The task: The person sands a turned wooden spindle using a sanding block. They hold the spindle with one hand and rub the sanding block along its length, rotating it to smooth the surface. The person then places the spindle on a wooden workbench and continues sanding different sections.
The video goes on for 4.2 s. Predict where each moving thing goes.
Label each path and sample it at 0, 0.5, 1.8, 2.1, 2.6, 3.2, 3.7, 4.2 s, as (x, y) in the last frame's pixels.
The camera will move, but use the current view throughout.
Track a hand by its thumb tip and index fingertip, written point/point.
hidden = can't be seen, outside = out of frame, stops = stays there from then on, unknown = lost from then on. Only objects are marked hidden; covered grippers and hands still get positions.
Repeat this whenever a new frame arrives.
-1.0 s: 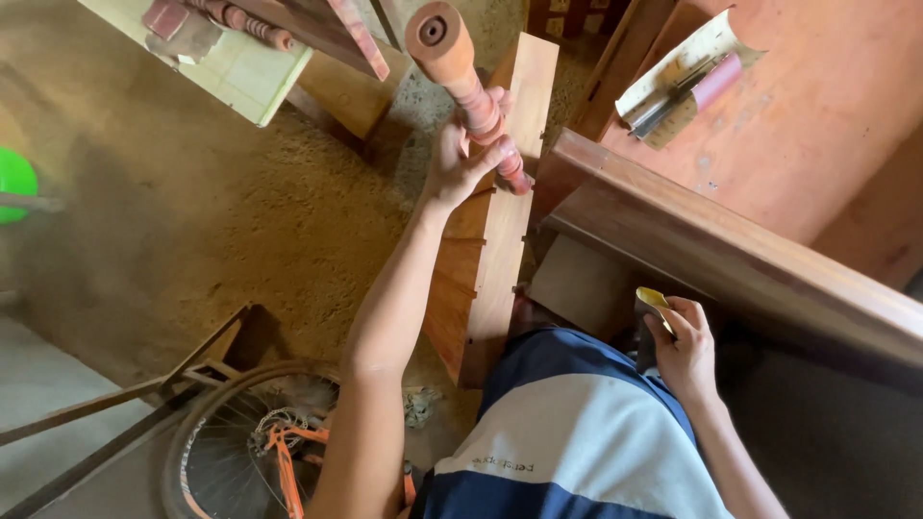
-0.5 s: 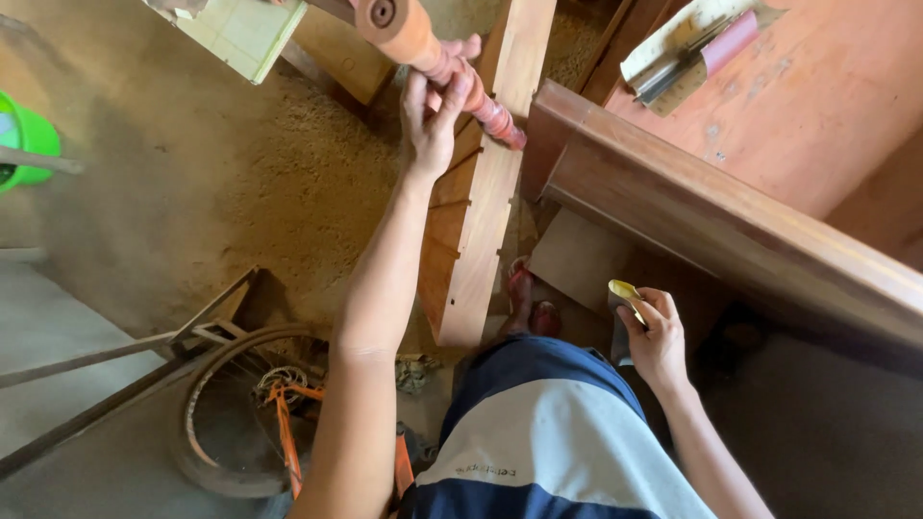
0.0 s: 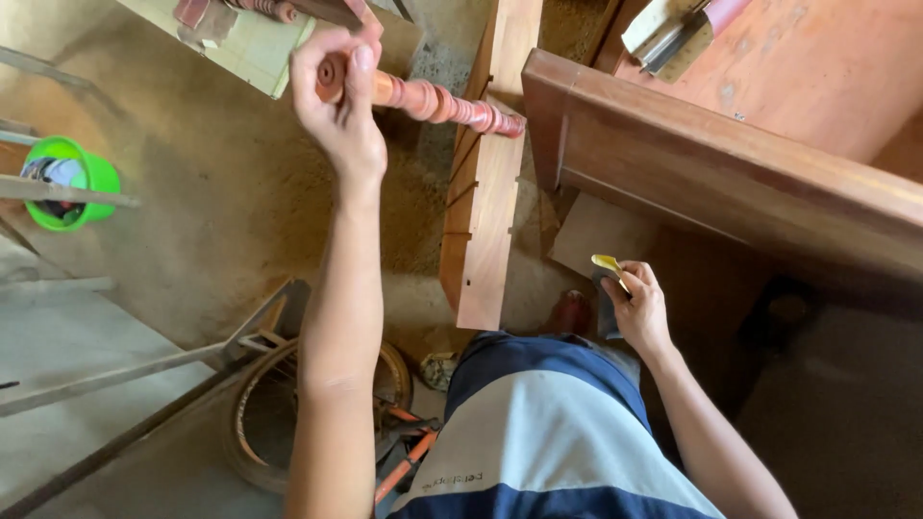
turned reddish wooden spindle: (424, 101) (364, 127) (411, 123) (413, 128) (417, 116) (419, 125) (408, 132) (411, 133)
folded yellow and gray sandpaper: (606, 283) (538, 264) (397, 160) (405, 218) (418, 165) (425, 171) (428, 167) (409, 164)
left hand: (359, 53)/(352, 41) (303, 102)/(297, 98) (325, 146)/(340, 159) (316, 143)/(334, 153) (312, 140)/(331, 148) (320, 158)/(332, 166) (324, 164)/(333, 170) (335, 167)/(344, 173)
right hand: (608, 281)/(607, 276) (532, 260)/(540, 259) (391, 164)/(383, 155) (414, 226)/(398, 213) (399, 156)/(401, 160) (395, 166)/(405, 160) (413, 157)/(418, 157) (386, 154)/(396, 153)

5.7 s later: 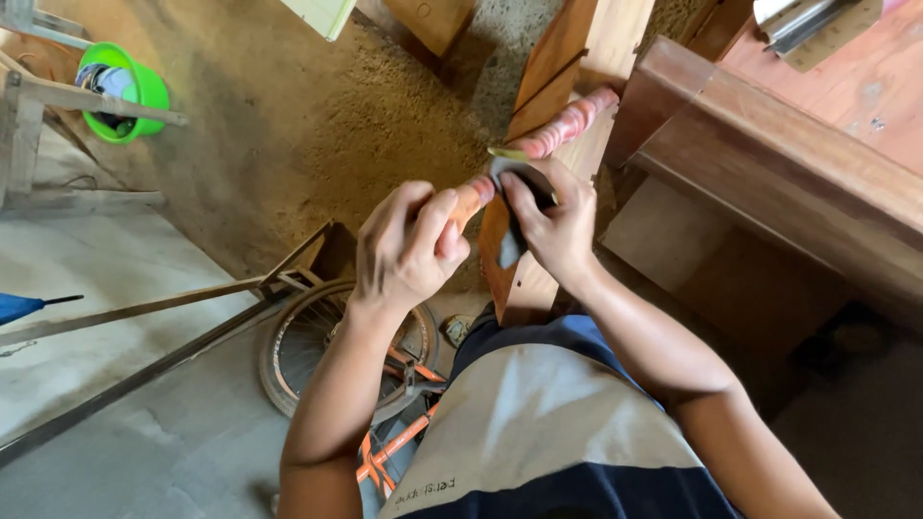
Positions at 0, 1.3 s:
folded yellow and gray sandpaper: (515, 187) (489, 193)
left hand: (450, 223)/(457, 195) (441, 229)/(447, 211)
right hand: (504, 176)/(511, 171) (475, 187)/(476, 175)

